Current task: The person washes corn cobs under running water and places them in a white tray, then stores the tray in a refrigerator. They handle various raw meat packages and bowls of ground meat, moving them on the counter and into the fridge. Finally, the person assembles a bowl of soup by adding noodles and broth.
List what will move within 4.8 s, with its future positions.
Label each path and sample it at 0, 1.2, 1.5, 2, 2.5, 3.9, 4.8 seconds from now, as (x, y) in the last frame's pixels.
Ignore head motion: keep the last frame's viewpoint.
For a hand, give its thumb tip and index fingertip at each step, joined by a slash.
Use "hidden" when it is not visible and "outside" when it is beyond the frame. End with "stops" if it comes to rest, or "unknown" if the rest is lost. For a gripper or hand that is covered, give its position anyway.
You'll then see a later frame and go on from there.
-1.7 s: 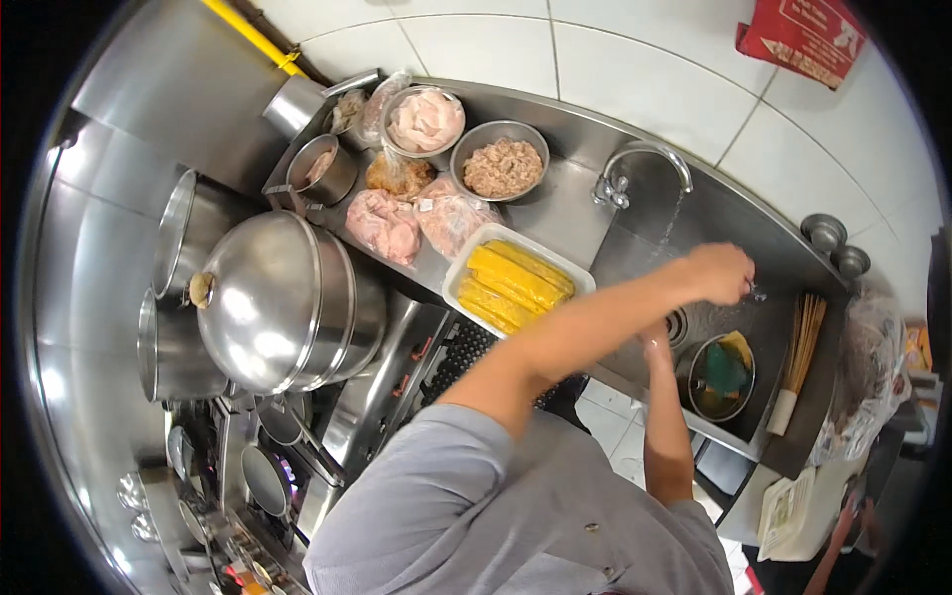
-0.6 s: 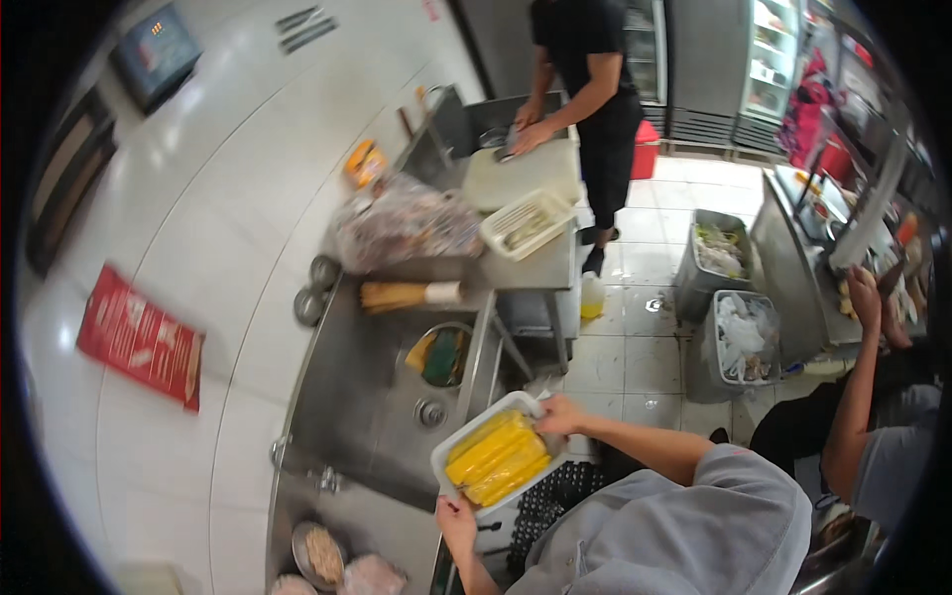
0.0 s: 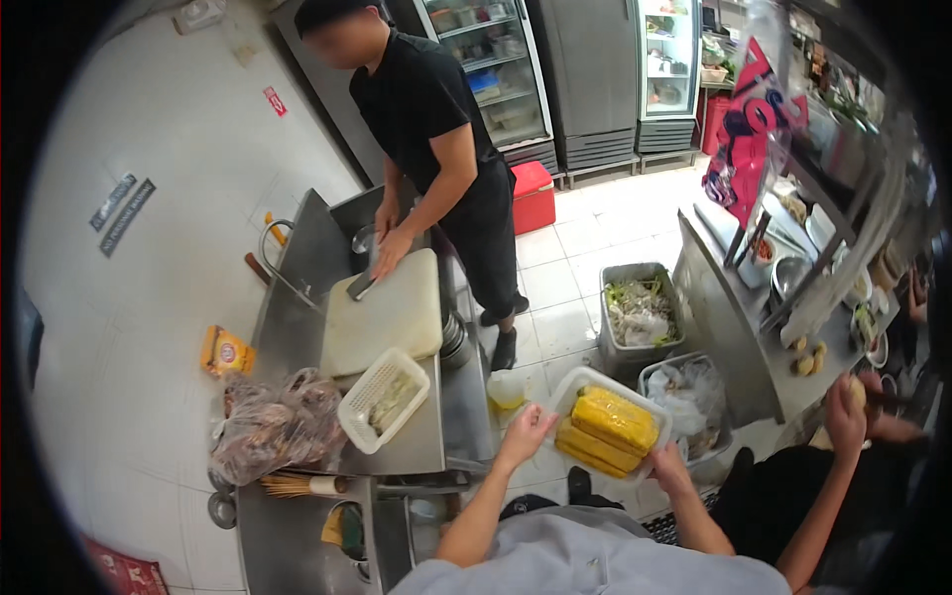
white tray of yellow rolls: (608, 425) (640, 201) (630, 155) (640, 146) (607, 106) (460, 57) (504, 17)
glass refrigerator door: (491, 71) (491, 71) (491, 71) (486, 36) (504, 30) (425, 42) (496, 26)
left hand: (551, 414)/(543, 414) (555, 107)/(552, 105) (530, 56)/(528, 55) (520, 10)/(513, 11) (521, 10)/(516, 14) (439, 45)/(432, 40) (526, 21)/(510, 17)
right hand: (643, 443)/(639, 438) (650, 231)/(649, 233) (644, 185)/(644, 185) (653, 171)/(655, 174) (634, 126)/(635, 130) (458, 68)/(467, 75) (534, 76)/(528, 69)

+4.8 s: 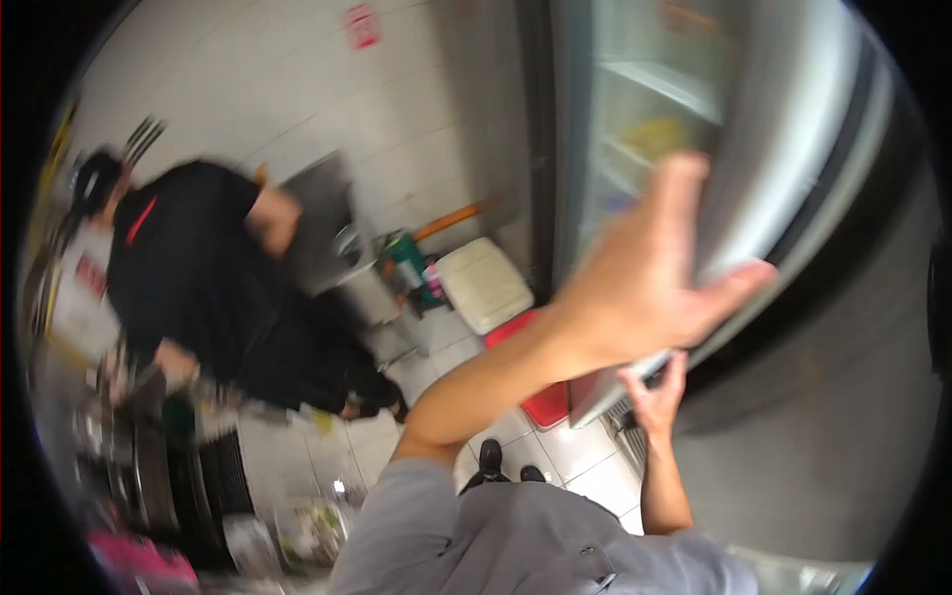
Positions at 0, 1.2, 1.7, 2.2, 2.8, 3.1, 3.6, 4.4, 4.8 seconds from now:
left hand: (741, 270)/(701, 169) (341, 468)/(344, 468) (333, 513)/(334, 515) (279, 507)/(281, 511) (175, 464)/(176, 465) (221, 525)/(223, 528) (159, 462)/(163, 465) (152, 372)/(150, 364) (160, 333)/(161, 333)
right hand: (622, 373)/(664, 340) (473, 383)/(488, 361) (247, 342)/(251, 330) (207, 294)/(213, 289) (224, 291)/(222, 296) (234, 393)/(242, 392) (153, 369)/(155, 368) (143, 351)/(145, 350) (136, 325)/(138, 328)

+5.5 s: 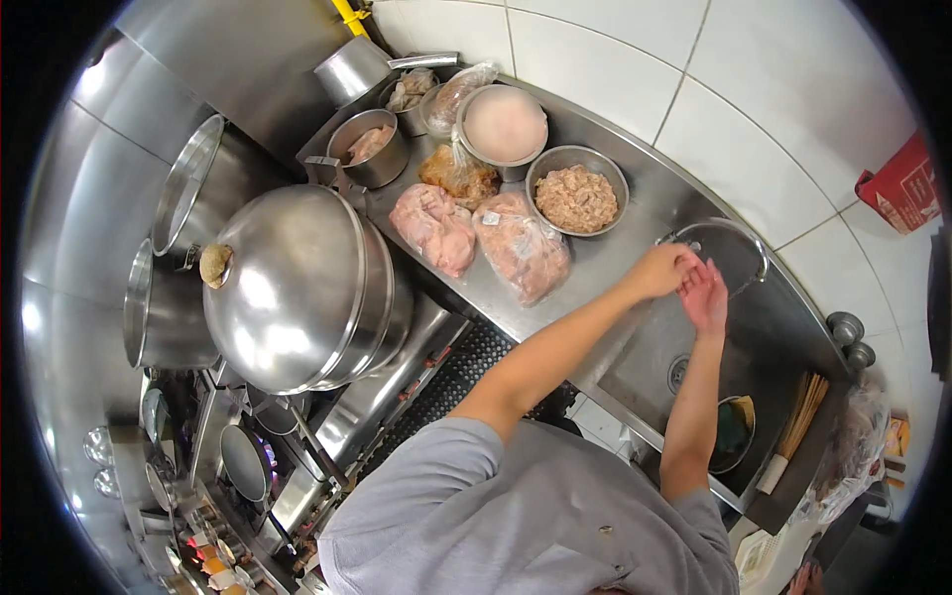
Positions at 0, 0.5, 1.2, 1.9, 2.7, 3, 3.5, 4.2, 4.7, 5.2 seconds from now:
steel bowl of ground meat: (577, 193) (580, 192) (591, 217) (590, 216) (601, 218) stops
left hand: (687, 269)/(691, 267) (537, 186)/(538, 182) (547, 205)/(548, 203) (549, 208)/(543, 191) (651, 479)/(650, 476) (676, 446)/(691, 429) (670, 447)/(687, 435) (540, 303)/(542, 287) (470, 156)/(461, 150) (430, 138)/(423, 137)
right hand: (707, 265)/(693, 262) (638, 267)/(634, 268) (620, 249)/(624, 240) (620, 247)/(628, 244) (625, 533)/(629, 527) (486, 574)/(484, 573) (556, 527)/(561, 524) (687, 417)/(697, 410) (696, 427)/(701, 423) (698, 429)/(701, 427)

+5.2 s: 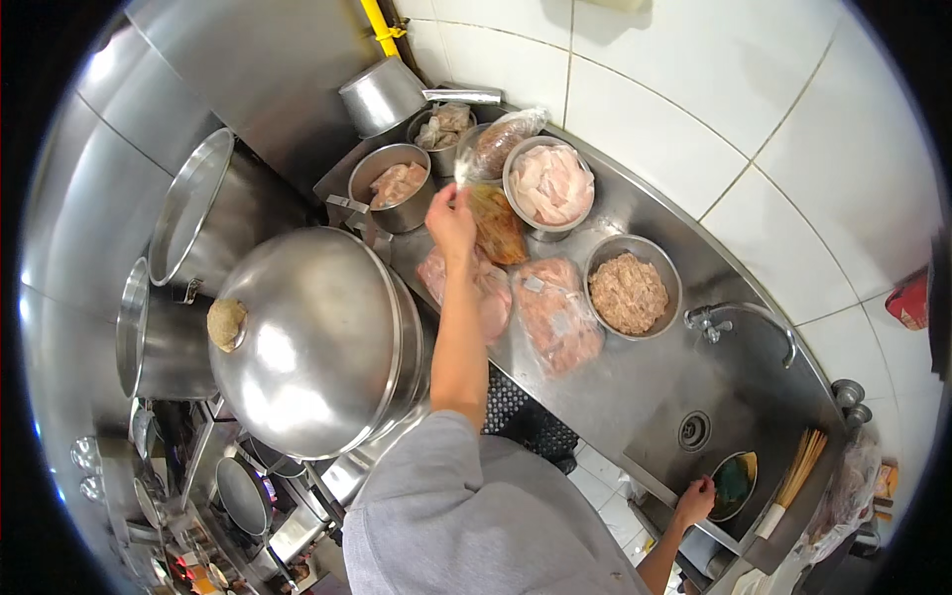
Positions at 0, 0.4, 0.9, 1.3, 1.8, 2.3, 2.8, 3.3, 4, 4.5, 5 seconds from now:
large labeled plastic bag of raw meat: (556, 314) (556, 314) (565, 339) (586, 368) (627, 431) stops
left hand: (464, 190)/(456, 187) (479, 197)/(471, 183) (551, 318)/(543, 280) (549, 347)/(543, 315) (677, 417)/(682, 405) (647, 432)/(649, 422) (653, 437)/(650, 429) (656, 433)/(654, 424) stops
right hand: (703, 480)/(705, 477) (703, 480)/(705, 477) (696, 478)/(699, 474) (686, 475)/(685, 475) (682, 463)/(683, 461) (683, 465)/(684, 462) (690, 468)/(690, 467) (674, 462)/(686, 462) (646, 474)/(683, 456) stops

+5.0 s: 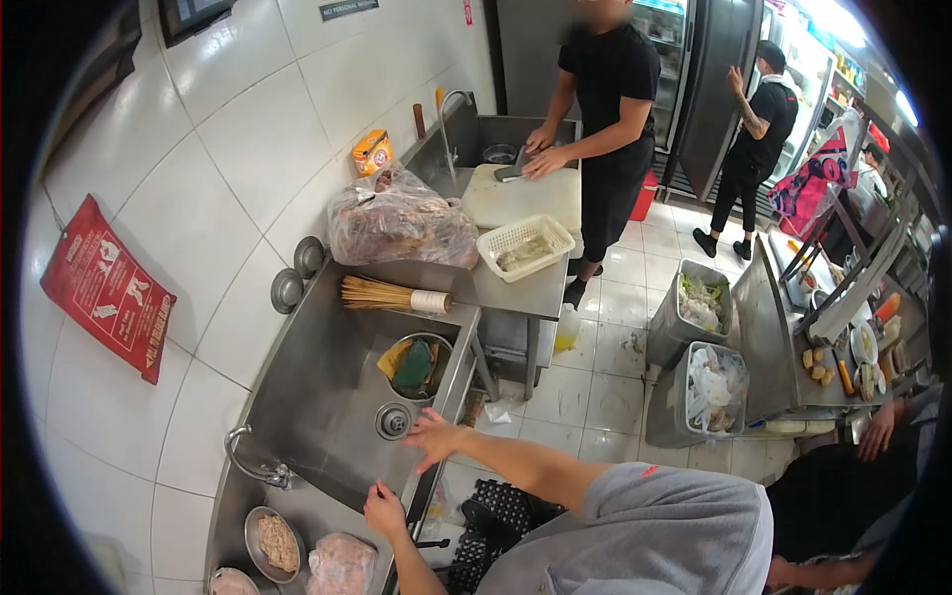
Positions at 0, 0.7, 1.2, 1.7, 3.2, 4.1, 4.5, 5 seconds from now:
left hand: (379, 482)/(381, 490) (380, 485)/(380, 491) (379, 483)/(374, 484) (380, 483)/(377, 484) (411, 488)/(400, 485) (300, 381)/(304, 384) (268, 454)/(271, 454) outside
right hand: (423, 474)/(401, 441) (421, 475)/(401, 443) (422, 473)/(404, 442) (422, 473)/(403, 441) (283, 484)/(268, 461) (311, 455)/(306, 463) (337, 435)/(334, 438) (412, 406)/(408, 401)

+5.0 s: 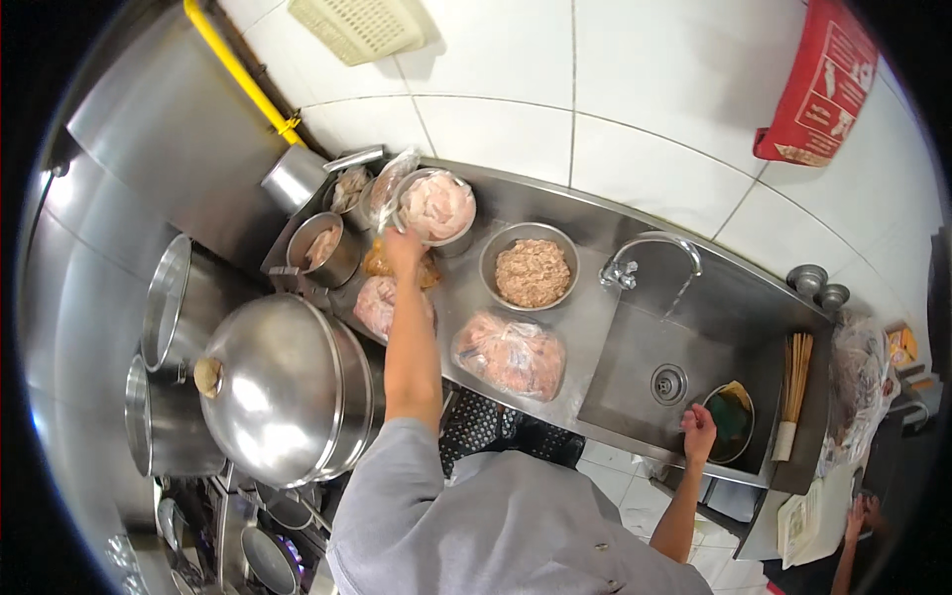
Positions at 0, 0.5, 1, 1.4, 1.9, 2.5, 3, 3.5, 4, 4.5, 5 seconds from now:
steel bowl of ground meat: (530, 268) (530, 268) (530, 268) (530, 268) (530, 268) (530, 268) (530, 268) (530, 268) (530, 268) (528, 268) (479, 332)
steel bowl of pale meat slices: (437, 205) (535, 257) (685, 376) (725, 391) (733, 376) (655, 361) (451, 213) (436, 208) stops
large labeled plastic bag of raw meat: (509, 356) (509, 356) (509, 356) (509, 356) (509, 356) (509, 356) (509, 356) (509, 356) (556, 365) (630, 386) (546, 265)
left hand: (403, 225)/(398, 230) (490, 273)/(492, 251) (653, 375)/(649, 369) (706, 413)/(707, 405) (717, 410)/(719, 402) (626, 361)/(617, 350) (437, 241)/(427, 234) (475, 306)/(463, 297) (546, 363)/(535, 329) (508, 291)/(500, 303) (448, 361)/(442, 356)
right hand: (687, 412)/(690, 405) (621, 329)/(635, 306) (667, 358)/(698, 355) (694, 364)/(727, 370) (697, 361)/(726, 361) (707, 371)/(730, 351) (685, 426)/(700, 411) (680, 417)/(694, 405) (588, 374)/(596, 358) (662, 397)/(664, 382) (571, 260)/(577, 257)

